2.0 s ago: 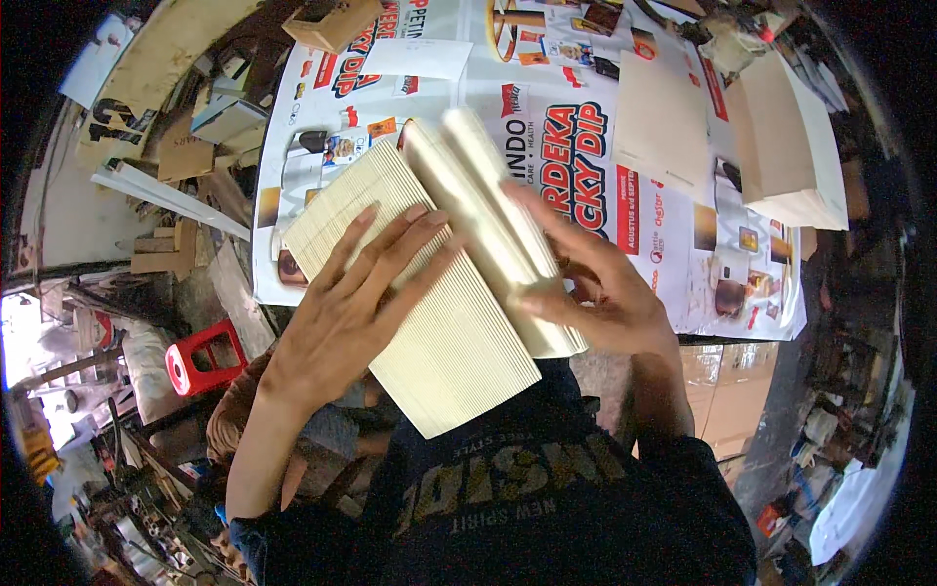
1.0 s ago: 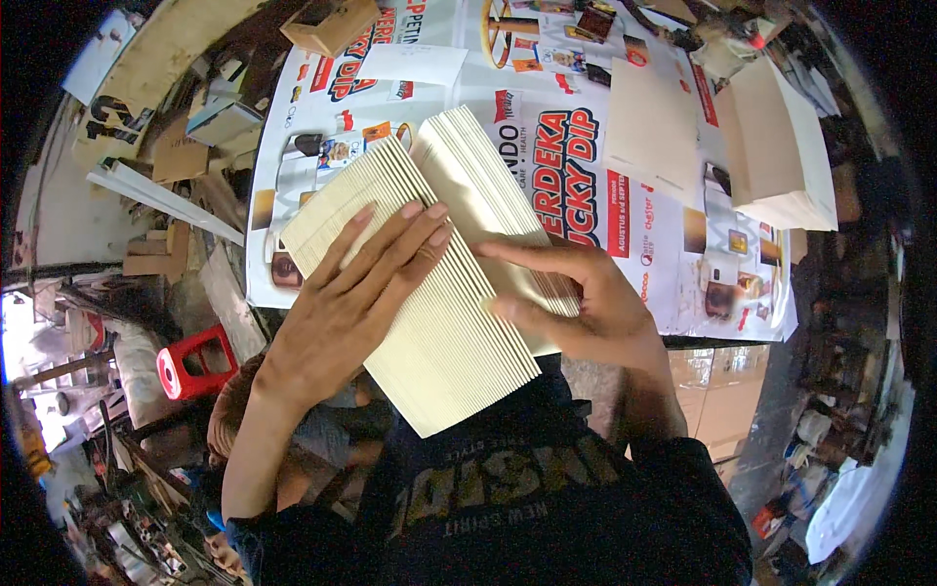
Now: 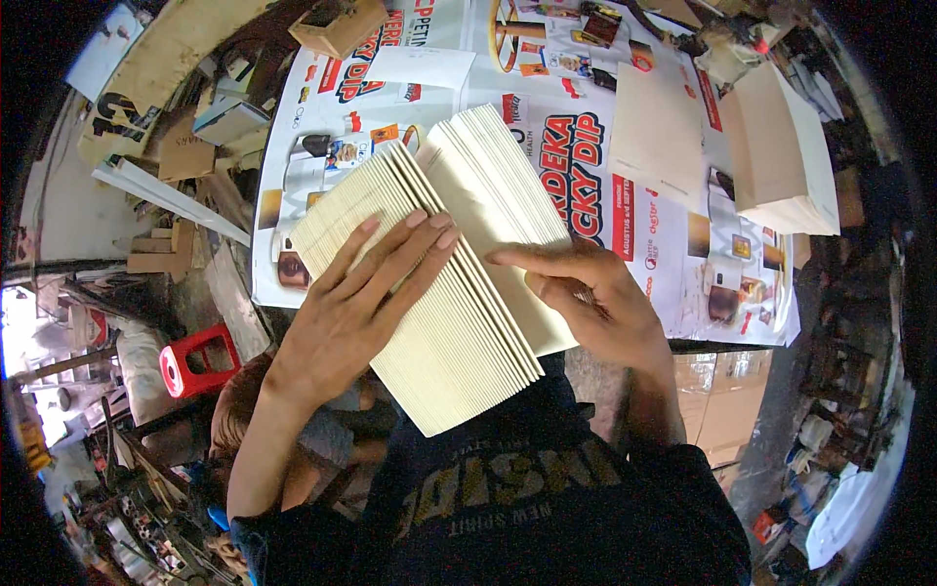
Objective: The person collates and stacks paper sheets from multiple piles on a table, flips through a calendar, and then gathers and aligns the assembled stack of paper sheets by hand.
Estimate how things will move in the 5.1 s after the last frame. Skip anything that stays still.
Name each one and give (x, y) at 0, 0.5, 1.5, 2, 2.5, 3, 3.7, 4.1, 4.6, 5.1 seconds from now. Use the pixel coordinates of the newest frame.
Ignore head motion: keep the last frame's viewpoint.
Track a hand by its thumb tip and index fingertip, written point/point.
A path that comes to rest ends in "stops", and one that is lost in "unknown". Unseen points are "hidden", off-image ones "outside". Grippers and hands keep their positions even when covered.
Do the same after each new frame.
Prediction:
thick stack of cream folded sheets: (495, 231) (495, 231) (506, 219) (507, 220) (493, 226) (488, 232) (471, 240) (479, 233) (490, 233) (482, 231)
right hand: (533, 283)/(504, 248) (521, 305)/(503, 247) (541, 287)/(515, 247) (508, 316)/(509, 235) (483, 341)/(483, 265) (509, 317)/(487, 272) (501, 306)/(476, 274) (479, 353)/(478, 293) (501, 335)/(487, 271) (475, 366)/(477, 306)

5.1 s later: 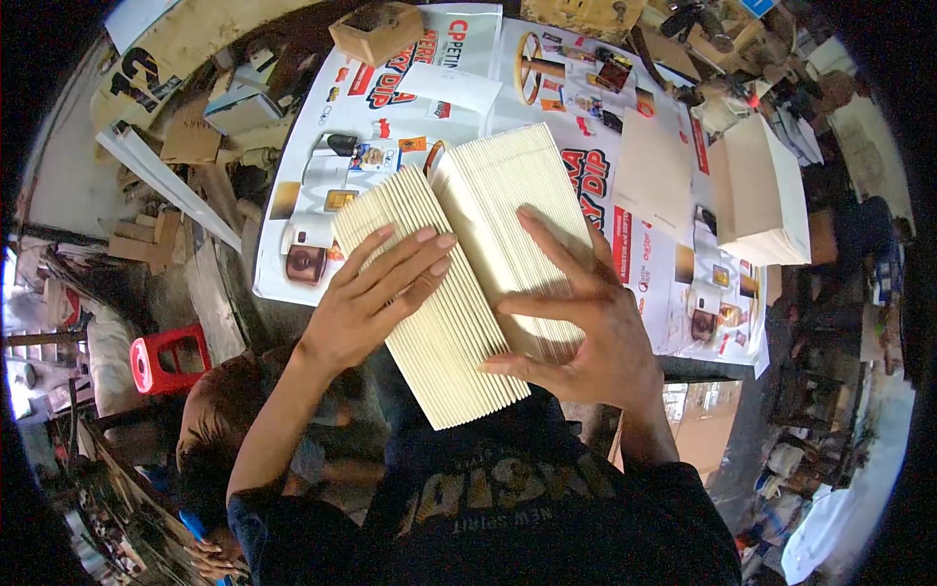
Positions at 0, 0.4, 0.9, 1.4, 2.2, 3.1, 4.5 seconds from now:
thick stack of cream folded sheets: (520, 237) (525, 239) (527, 241) (520, 243) (510, 232) (493, 210) (498, 225)
thin stack of cream folded sheets: (427, 300) (421, 304) (430, 301) (419, 306) (423, 306) (263, 173) (309, 196)
left hand: (416, 295)/(442, 258) (410, 298)/(434, 266) (411, 294)/(445, 248) (405, 297)/(438, 255) (409, 299)/(440, 258) (247, 187)/(238, 141) (451, 266)/(403, 209)
right hand: (504, 360)/(509, 304) (514, 353)/(517, 300) (515, 343)/(521, 305) (513, 352)/(514, 303) (500, 362)/(507, 317) (478, 309)/(571, 214) (569, 336)/(588, 218)

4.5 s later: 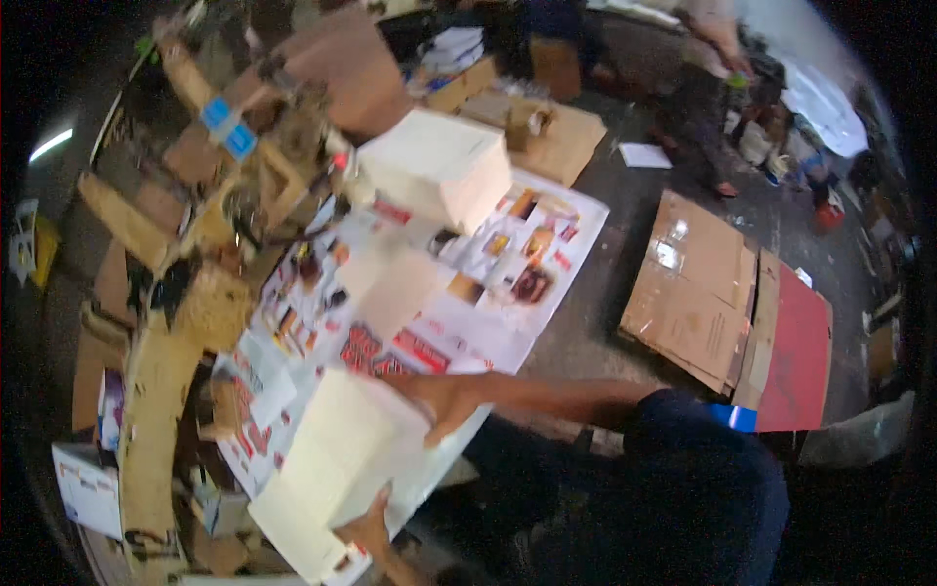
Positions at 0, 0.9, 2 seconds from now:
thick stack of cream folded sheets: (351, 447) (367, 458) (365, 456)
left hand: (376, 480)/(326, 484) (394, 476)/(355, 488) (400, 482)/(366, 486)
right hand: (433, 453)/(365, 392) (410, 471)/(378, 370) (430, 456)/(387, 381)

